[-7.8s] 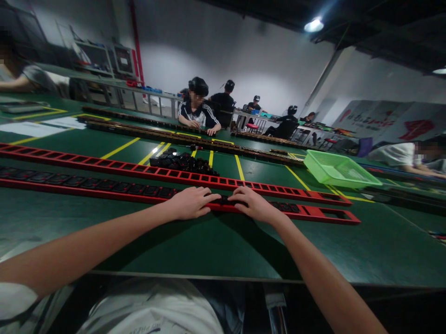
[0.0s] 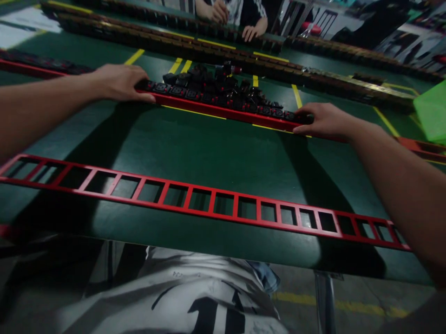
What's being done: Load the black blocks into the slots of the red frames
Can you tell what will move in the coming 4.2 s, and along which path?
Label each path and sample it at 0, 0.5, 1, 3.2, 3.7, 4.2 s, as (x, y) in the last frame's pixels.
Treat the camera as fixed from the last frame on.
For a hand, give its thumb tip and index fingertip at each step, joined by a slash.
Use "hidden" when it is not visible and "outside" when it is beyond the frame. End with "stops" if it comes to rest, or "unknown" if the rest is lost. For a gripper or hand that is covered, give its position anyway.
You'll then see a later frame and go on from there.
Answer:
red slotted frame: (213, 105) (217, 99) (219, 96) (238, 91) (243, 89) (243, 100)
left hand: (155, 94)/(146, 82) (139, 88)/(128, 91) unknown
right hand: (292, 129)/(293, 117) (294, 127)/(298, 105) (288, 122)/(305, 100) (317, 122)/(317, 108) (316, 123)/(319, 107) (310, 130)/(307, 117)

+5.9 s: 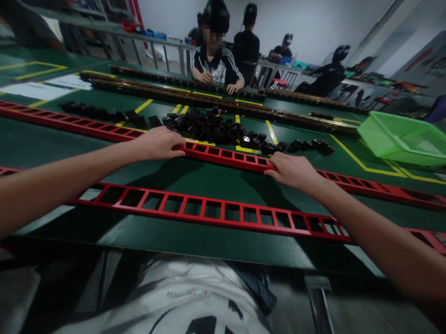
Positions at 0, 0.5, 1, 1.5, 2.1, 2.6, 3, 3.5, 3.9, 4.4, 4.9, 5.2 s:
red slotted frame: (220, 156) (219, 171) (214, 170) stops
red slotted frame: (213, 212) (213, 212) (213, 212) (213, 212) (213, 212) (213, 212) (213, 212) (206, 207) (206, 186) (214, 189) stops
pile of black blocks: (213, 129) (213, 129) (213, 129) (210, 126) (213, 140) (218, 143) (219, 136) stops
left hand: (185, 153)/(181, 150) (183, 172)/(177, 171) unknown
right hand: (266, 170)/(272, 168) (274, 188)/(281, 187) (327, 129)/(326, 136) (291, 127)/(289, 129) (252, 110)/(248, 112) (243, 99)/(241, 107) (275, 182)/(272, 179) (282, 228)/(276, 206) (275, 207)/(271, 190) (268, 178)/(265, 176) (256, 161)/(253, 157) (255, 162)/(251, 161)

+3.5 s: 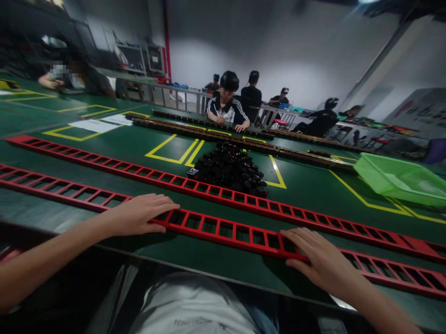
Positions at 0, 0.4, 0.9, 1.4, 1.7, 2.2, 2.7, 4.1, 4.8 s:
red slotted frame: (217, 229) (216, 210) (225, 213) stops
left hand: (166, 227)/(179, 209) (173, 207)/(185, 193) (194, 195)/(194, 194) (224, 188)/(227, 186) (227, 192)/(227, 191) stops
right hand: (287, 255)/(280, 233) (279, 235)/(275, 218) (272, 206)/(269, 204) (261, 191)/(258, 187) (260, 192)/(256, 190) (262, 191)/(258, 188) (261, 191)/(249, 183) (241, 202)/(241, 189) (240, 202)/(237, 193)

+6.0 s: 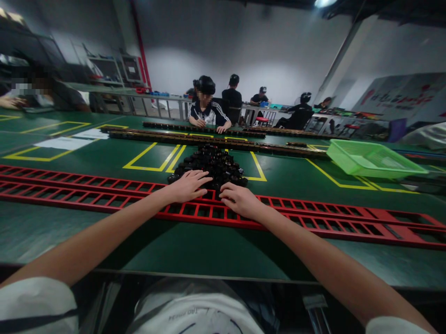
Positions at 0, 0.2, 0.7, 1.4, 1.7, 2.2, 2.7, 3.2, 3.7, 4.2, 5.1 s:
left hand: (206, 191)/(212, 179) (206, 190)/(213, 181) (207, 192)/(214, 181) (207, 193)/(209, 190) (207, 191)/(211, 189) (206, 191)/(206, 193) (204, 196)/(210, 190) (205, 196)/(208, 191) (204, 197)/(202, 194) (207, 195)/(209, 194) (208, 198)/(213, 192)

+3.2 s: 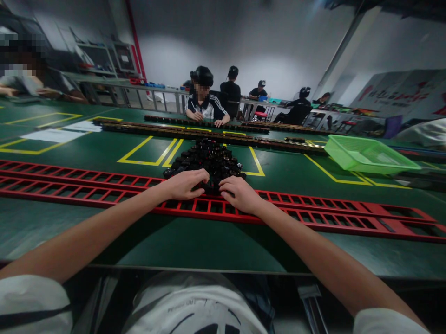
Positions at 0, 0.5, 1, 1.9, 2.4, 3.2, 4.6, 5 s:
left hand: (203, 191)/(206, 186) (202, 191)/(200, 188) (205, 190)/(207, 188) (206, 192)/(211, 186) (206, 192)/(211, 186) (195, 179)/(200, 175) (201, 183)/(206, 180) (200, 179)/(204, 176)

